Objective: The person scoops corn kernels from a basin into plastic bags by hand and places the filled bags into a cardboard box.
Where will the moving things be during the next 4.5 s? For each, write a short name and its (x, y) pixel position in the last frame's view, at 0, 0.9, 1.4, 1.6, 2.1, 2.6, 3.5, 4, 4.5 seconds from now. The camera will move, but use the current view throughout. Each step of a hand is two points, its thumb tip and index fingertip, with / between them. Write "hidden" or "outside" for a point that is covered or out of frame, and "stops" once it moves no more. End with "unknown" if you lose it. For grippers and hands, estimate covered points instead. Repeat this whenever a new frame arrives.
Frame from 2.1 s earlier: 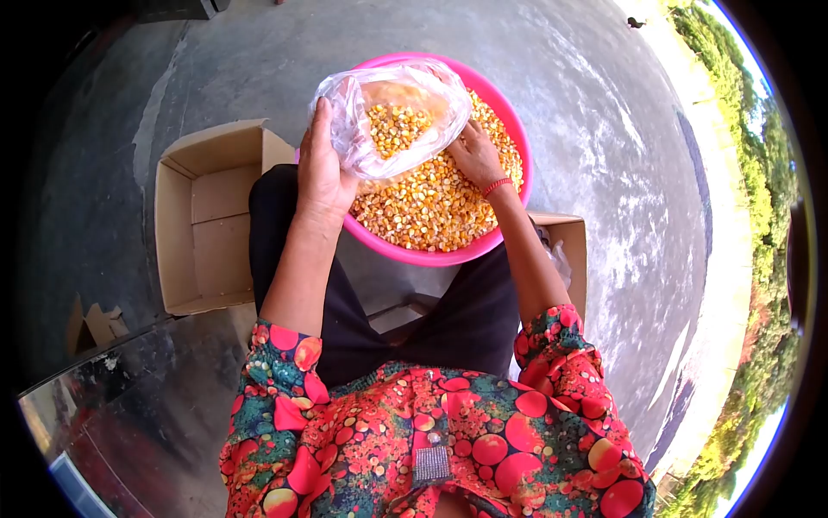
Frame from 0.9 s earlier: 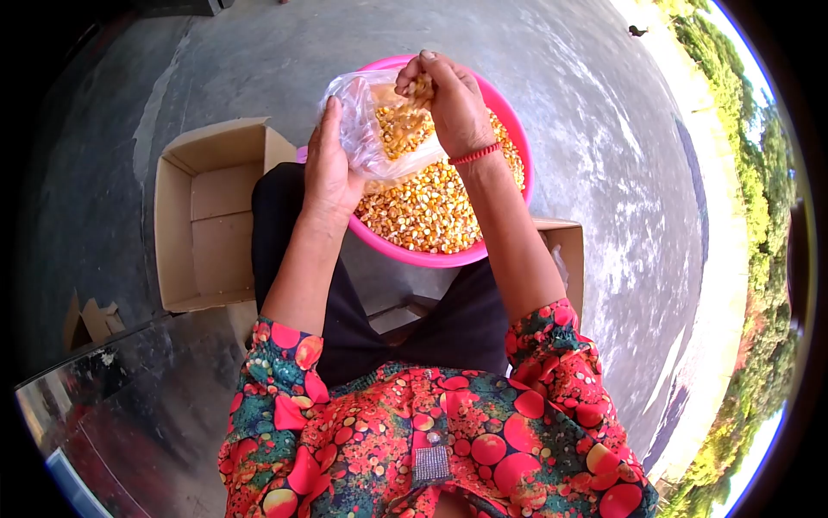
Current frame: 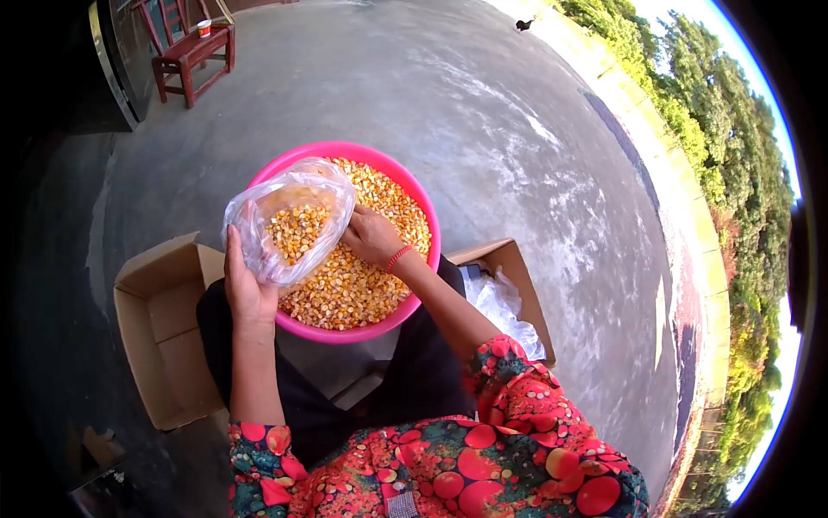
clear plastic bag of corn kernels: (292, 223) (282, 229) (275, 230) (285, 228) (288, 226) (289, 226) (286, 231) (285, 230) (230, 249)
left hand: (229, 228)/(248, 208) (226, 229)/(245, 208) (223, 229)/(245, 209) (222, 230)/(242, 209) (226, 230)/(245, 209) (226, 229)/(246, 209) (226, 229)/(244, 213) (265, 234)/(257, 209) (214, 211)/(224, 198)
right hand: (340, 229)/(340, 219) (310, 141)/(295, 156) (279, 233)/(272, 230) (343, 172)/(335, 169) (341, 233)/(342, 225) (379, 168)/(372, 180) (324, 194)/(323, 184) (310, 178)/(309, 178) (272, 238)/(254, 187)

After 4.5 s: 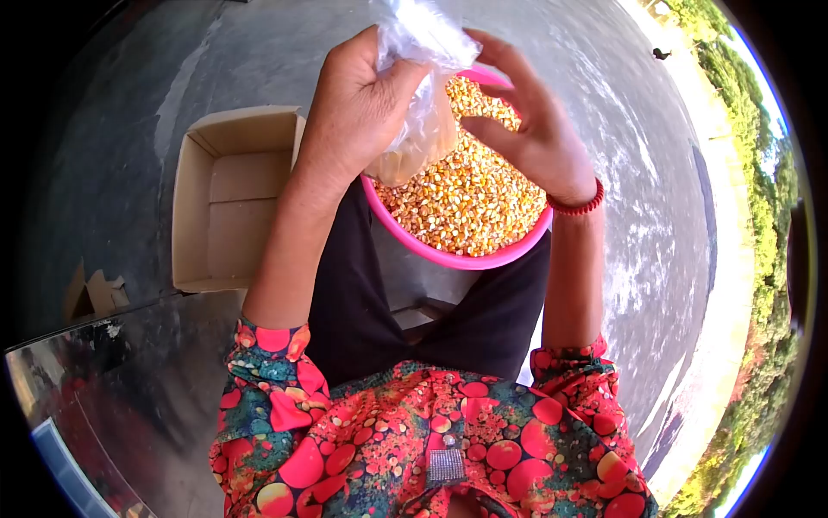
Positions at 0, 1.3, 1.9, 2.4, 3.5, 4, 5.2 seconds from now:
clear plastic bag of corn kernels: (420, 101) (320, 200) (218, 155) (282, 146) (285, 129) (282, 147) hidden
left hand: (429, 51)/(438, 48) (329, 181)/(335, 151) (221, 162)/(222, 156) (283, 143)/(279, 139) (293, 143)/(282, 130) (289, 159)/(283, 161) (564, 189)/(538, 161)
right hand: (467, 115)/(471, 57) (261, 160)/(242, 145) (443, 143)/(430, 141) (473, 180)/(462, 176) (519, 245)/(509, 242) (597, 283)/(594, 281) (573, 376)/(578, 373)

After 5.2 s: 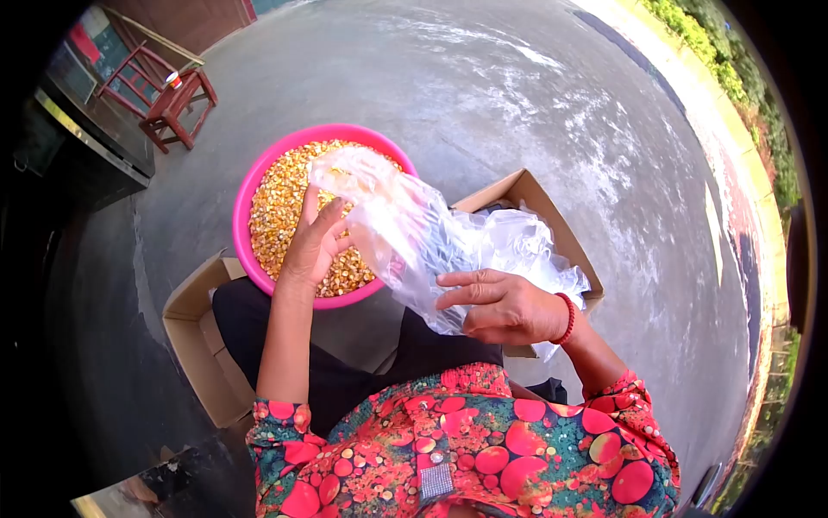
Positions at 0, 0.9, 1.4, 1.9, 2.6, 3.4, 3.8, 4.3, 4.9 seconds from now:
clear plastic bag: (399, 233) (377, 262) (395, 259) (334, 273) (245, 204) (247, 199) (251, 186) (250, 188) (257, 221)
left hand: (327, 196)/(334, 180) (328, 301)/(323, 258) (313, 266)/(331, 255) (278, 265)/(277, 253) (209, 220)/(226, 221) (208, 223)/(198, 204) (220, 223)/(211, 196) (238, 211)/(217, 190) (242, 237)/(232, 198)
right hand: (477, 333)/(481, 326) (458, 243)/(443, 225) (493, 256)/(490, 247) (421, 286)/(403, 264) (263, 152)/(253, 139) (261, 175)/(260, 182) (296, 235)/(278, 223) (299, 222)/(293, 215) (237, 169)/(240, 187)

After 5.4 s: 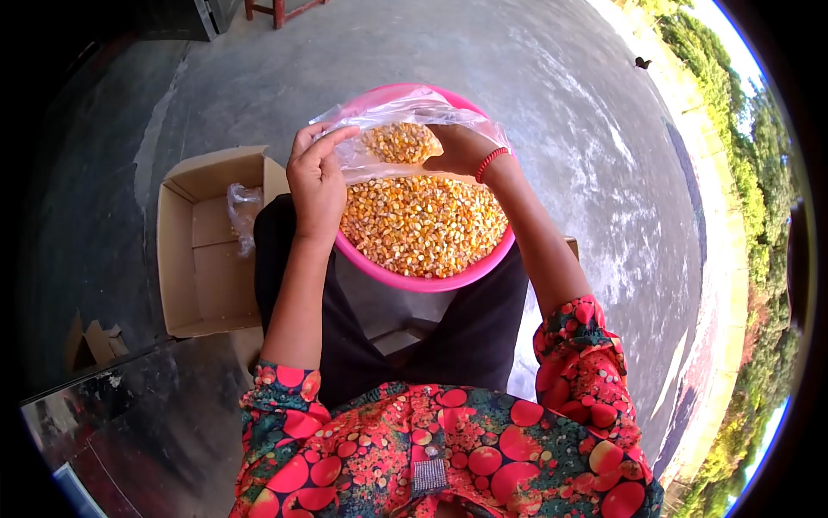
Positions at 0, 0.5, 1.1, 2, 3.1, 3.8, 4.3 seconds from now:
clear plastic bag: (404, 140) (409, 144) (415, 143) (425, 146) (422, 148) (424, 147) (417, 148)
left hand: (330, 144)/(342, 119) (350, 150)/(338, 99) (366, 154)/(338, 99) (387, 160)/(351, 99) (382, 157)/(357, 99) stops
right hand: (429, 161)/(413, 117) (424, 199)/(415, 193) (472, 208)/(463, 204) (467, 166)/(463, 171) (408, 211)/(399, 210) (394, 228)/(398, 218) (412, 142)/(410, 156)

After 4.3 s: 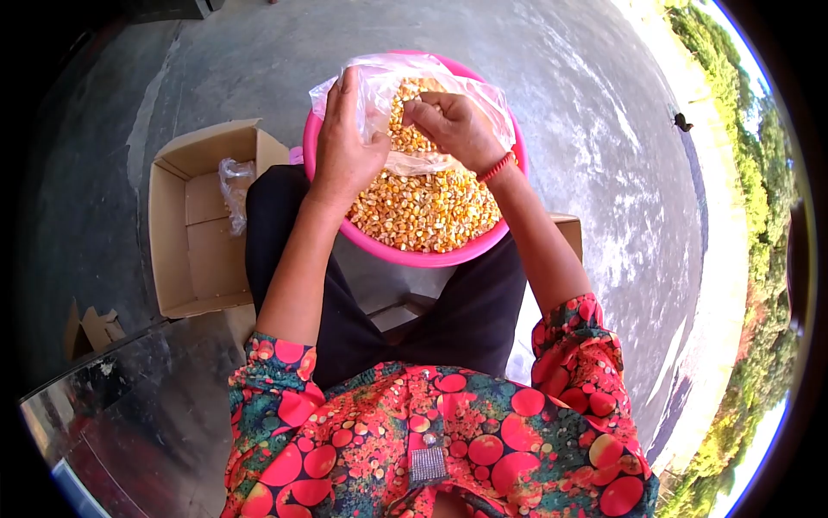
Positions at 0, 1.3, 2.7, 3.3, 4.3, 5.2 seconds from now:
left hand: (377, 126)/(354, 67) (362, 118)/(346, 64) (367, 123)/(362, 94) (397, 134)/(373, 89) (375, 125)/(358, 84) (368, 123)/(350, 82)
right hand: (409, 108)/(407, 123) (411, 193)/(412, 183) (482, 131)/(469, 126) (440, 181)/(443, 169) (419, 78)/(408, 78) (419, 190)/(421, 184)

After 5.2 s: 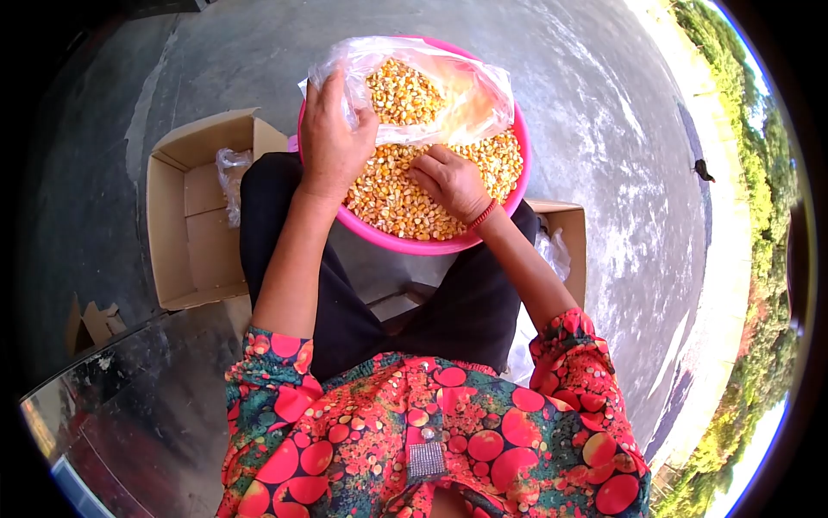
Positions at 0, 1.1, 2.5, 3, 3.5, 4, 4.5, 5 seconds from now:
clear plastic bag: (417, 93) (396, 90) (405, 91) (398, 91) (409, 91) (411, 92) (402, 94) (409, 99)
left hand: (362, 107)/(343, 65) (349, 103)/(330, 64) (359, 111)/(343, 67) (354, 109)/(338, 62) (358, 109)/(338, 65) (364, 112)/(347, 67) (370, 114)/(356, 67) (378, 117)/(360, 68)
right hand: (416, 176)/(419, 169) (407, 78)/(394, 85) (453, 91)/(444, 109) (399, 64)/(388, 66) (432, 175)/(431, 146) (441, 152)/(444, 146) (412, 78)/(406, 94) (439, 92)/(426, 94)

